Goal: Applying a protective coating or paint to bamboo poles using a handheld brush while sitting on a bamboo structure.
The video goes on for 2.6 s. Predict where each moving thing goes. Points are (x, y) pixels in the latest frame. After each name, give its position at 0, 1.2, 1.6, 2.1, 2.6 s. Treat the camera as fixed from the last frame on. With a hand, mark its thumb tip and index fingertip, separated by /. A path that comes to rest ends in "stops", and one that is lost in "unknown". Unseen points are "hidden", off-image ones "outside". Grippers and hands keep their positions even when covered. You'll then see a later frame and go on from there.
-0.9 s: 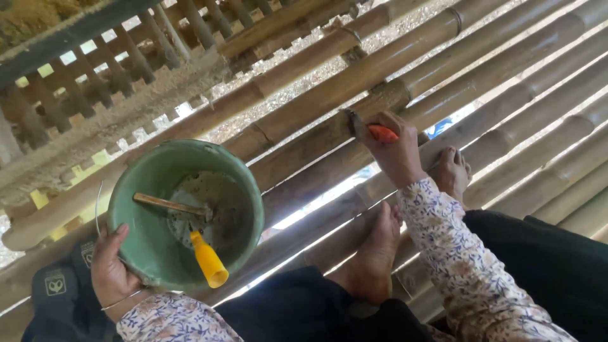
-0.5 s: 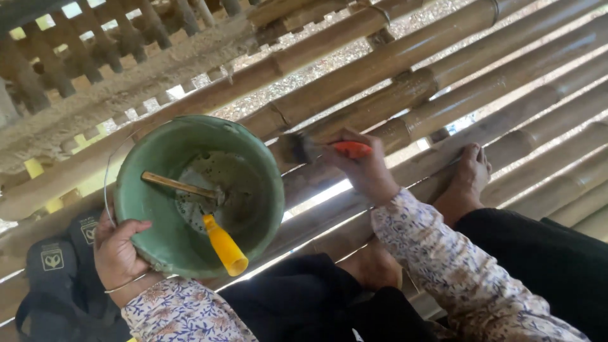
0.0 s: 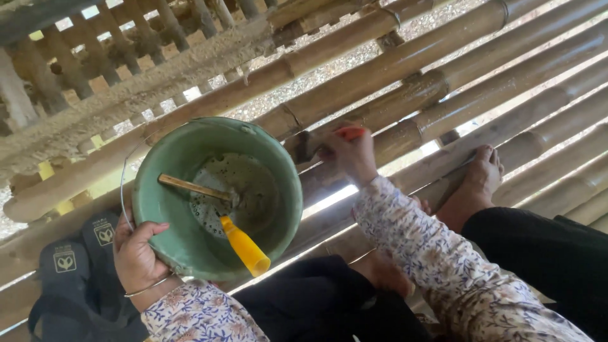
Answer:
green plastic bucket: (218, 199) (219, 194) (218, 197) (221, 194) (230, 189)
paintbrush with orange-red handle: (328, 140) (360, 116) (323, 134) (351, 150) (383, 144)
left hand: (161, 224)/(130, 187) (164, 218)/(142, 187) (163, 219)/(141, 186) (170, 218)/(146, 188) (175, 217)/(149, 186)
right hand: (326, 131)/(326, 139) (366, 106)/(378, 108) (327, 122)/(325, 131) (352, 145)/(353, 149) (386, 139)/(377, 143)

